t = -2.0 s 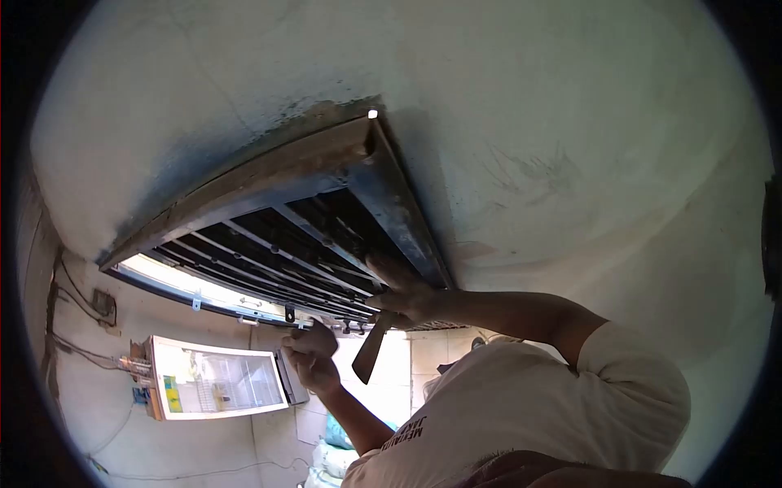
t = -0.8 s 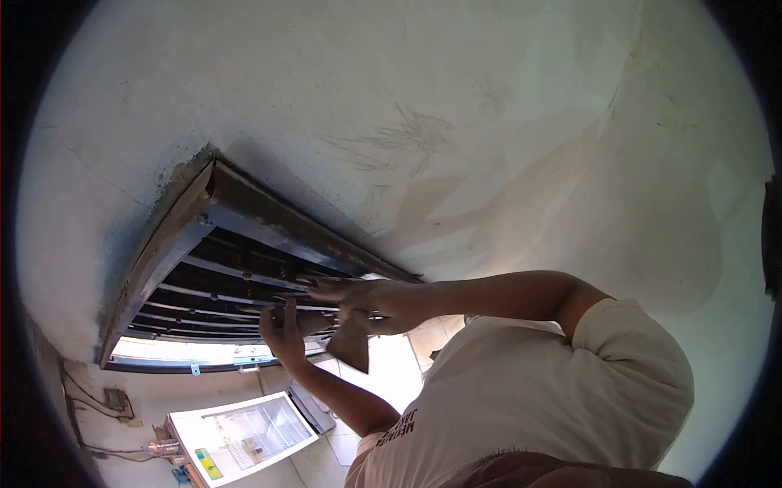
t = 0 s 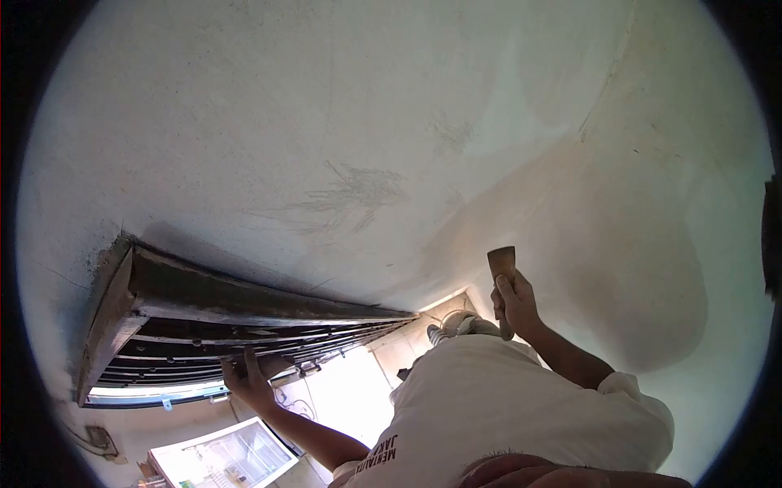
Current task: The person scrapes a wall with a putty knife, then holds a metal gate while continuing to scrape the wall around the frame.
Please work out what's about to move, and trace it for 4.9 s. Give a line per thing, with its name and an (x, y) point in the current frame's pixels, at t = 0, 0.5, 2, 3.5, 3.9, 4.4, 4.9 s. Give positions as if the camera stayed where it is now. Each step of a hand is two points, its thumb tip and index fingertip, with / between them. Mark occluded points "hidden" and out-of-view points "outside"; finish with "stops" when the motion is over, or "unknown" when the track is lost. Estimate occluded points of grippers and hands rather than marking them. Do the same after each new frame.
putty knife: (505, 287) (509, 274) (515, 289) (509, 264) (510, 250) (506, 279) (502, 297)
right hand: (500, 277)/(498, 283) (504, 260)/(506, 272) (510, 274)/(509, 283) (504, 250)/(506, 263) (507, 241)/(507, 255) (499, 266)/(501, 278) (497, 278)/(499, 291)

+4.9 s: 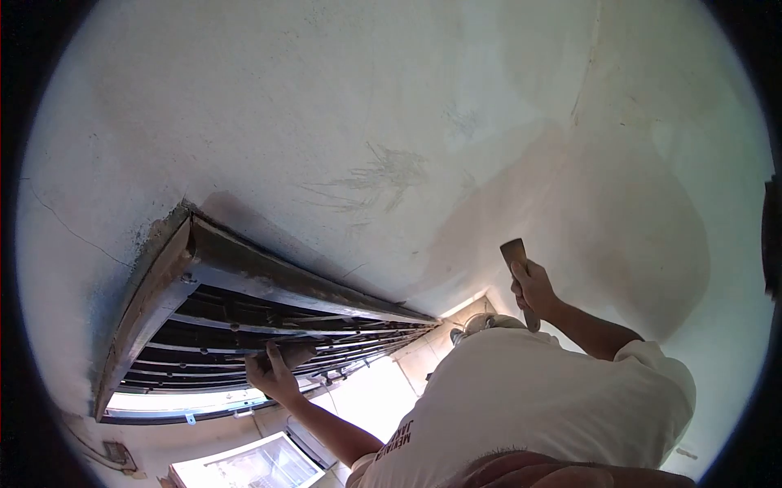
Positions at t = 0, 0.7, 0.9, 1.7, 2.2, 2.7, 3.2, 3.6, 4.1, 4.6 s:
putty knife: (520, 279) (521, 266) (522, 274) (523, 265) (521, 237) (526, 259) (525, 273) (523, 269) (520, 230) (521, 257)
right hand: (514, 262)/(517, 275) (516, 249)/(518, 262) (516, 258)/(519, 270) (516, 242)/(520, 257) (516, 222)/(518, 237) (520, 246)/(523, 260) (518, 258)/(520, 271) (516, 256)/(521, 270) (514, 217)/(517, 237) (514, 241)/(519, 257)

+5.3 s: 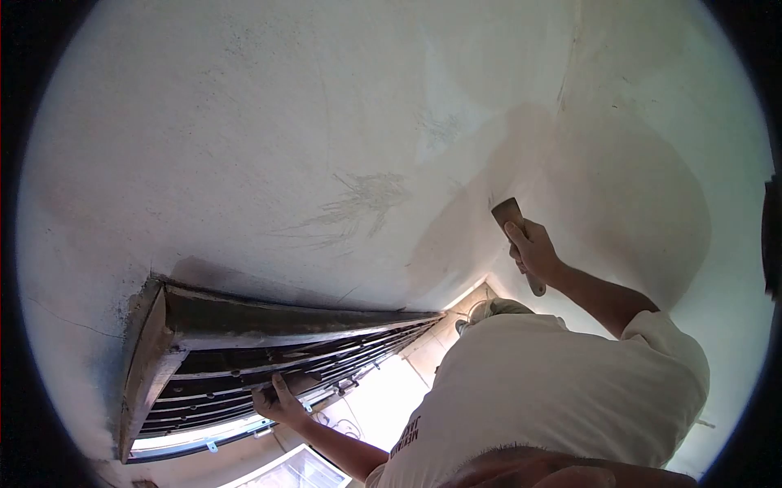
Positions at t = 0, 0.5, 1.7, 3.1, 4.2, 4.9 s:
putty knife: (518, 240) (523, 253) (524, 269) (519, 242) (512, 236) (456, 296)
right hand: (509, 224)/(517, 242) (516, 241)/(522, 257) (515, 252)/(522, 268) (510, 226)/(515, 243) (503, 220)/(507, 236) (445, 286)/(455, 298)

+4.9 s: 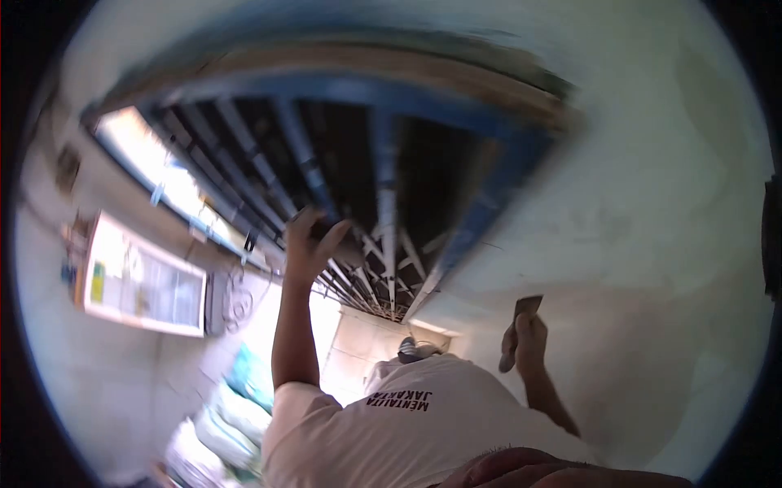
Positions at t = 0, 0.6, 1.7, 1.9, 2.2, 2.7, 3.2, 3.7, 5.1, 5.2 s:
putty knife: (519, 328) (436, 318) (417, 303) (417, 304) (418, 302) (415, 298) (411, 295) (423, 307) (411, 308) (402, 312)
piece of brown sandpaper: (346, 248) (336, 259) (363, 356) (357, 356) (369, 361) (490, 310) (633, 218) (713, 100) (350, 304) (348, 299)
left hand: (344, 226)/(330, 220) (338, 233)/(327, 224) (329, 351)/(355, 332) (320, 355)/(348, 333) (364, 364)/(359, 336) (508, 341)/(510, 315) (608, 247)/(634, 223) (693, 142)/(716, 87) (308, 301)/(330, 293) (329, 286)/(354, 284)
right hand: (522, 315)/(516, 328) (422, 331)/(421, 313) (400, 312)/(403, 264) (398, 311)/(399, 269) (401, 309)/(399, 272) (403, 309)/(399, 274) (401, 307)/(394, 278) (410, 314)/(402, 285) (404, 320)/(402, 275) (401, 325)/(398, 282)

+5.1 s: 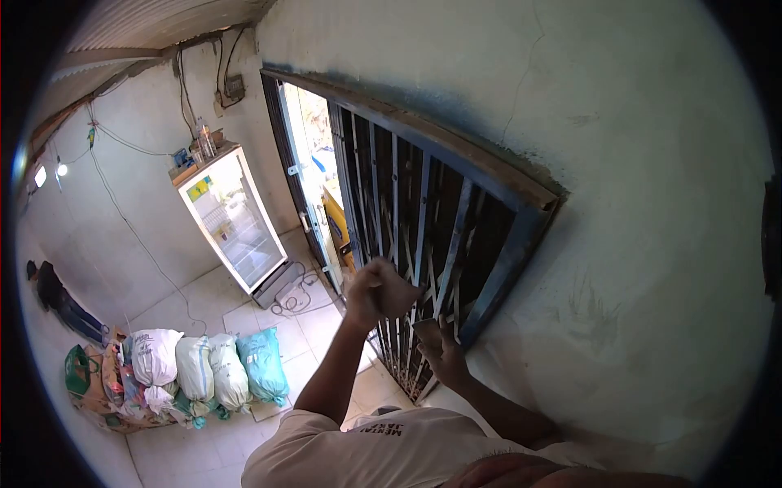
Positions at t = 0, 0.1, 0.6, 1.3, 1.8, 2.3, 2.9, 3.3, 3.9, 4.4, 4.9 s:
putty knife: (431, 345) (423, 344) (425, 348) (430, 398) (575, 403) (621, 401) (653, 373) (656, 367) (620, 473) (645, 373) (636, 424)
piece of brown sandpaper: (396, 292) (397, 288) (460, 288) (446, 283) stops
left hand: (374, 270)/(389, 277) (392, 271)/(406, 283) (465, 257)/(454, 248) (474, 249)/(468, 266) (469, 252)/(466, 264) stops
right hand: (421, 350)/(441, 319) (416, 352)/(435, 321) (415, 351)/(433, 323) (425, 413)/(417, 393) (571, 423)/(610, 386) (577, 427)/(613, 412) (661, 384)/(645, 380) (676, 365)/(649, 373) outside (658, 350)/(635, 370) (649, 445)/(632, 437)

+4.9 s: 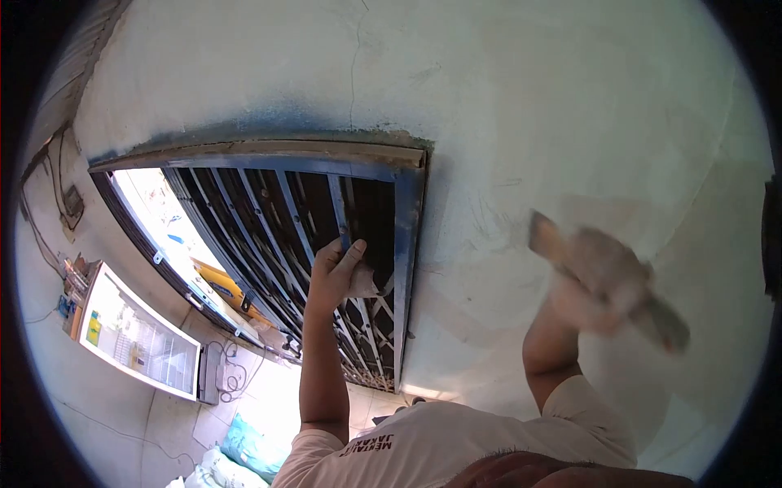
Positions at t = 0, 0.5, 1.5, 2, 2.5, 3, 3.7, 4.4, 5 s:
putty knife: (605, 281) (616, 314) (597, 274) (610, 292) (589, 239) (608, 296) (596, 277) (584, 280) (595, 280)
right hand: (629, 287)/(609, 290) (628, 309)/(606, 313) (628, 263)/(597, 279) (638, 284)/(617, 294) (604, 224)/(587, 244) (625, 288)/(600, 292) (614, 273)/(602, 285) (564, 267)/(581, 290) (592, 267)/(590, 285)

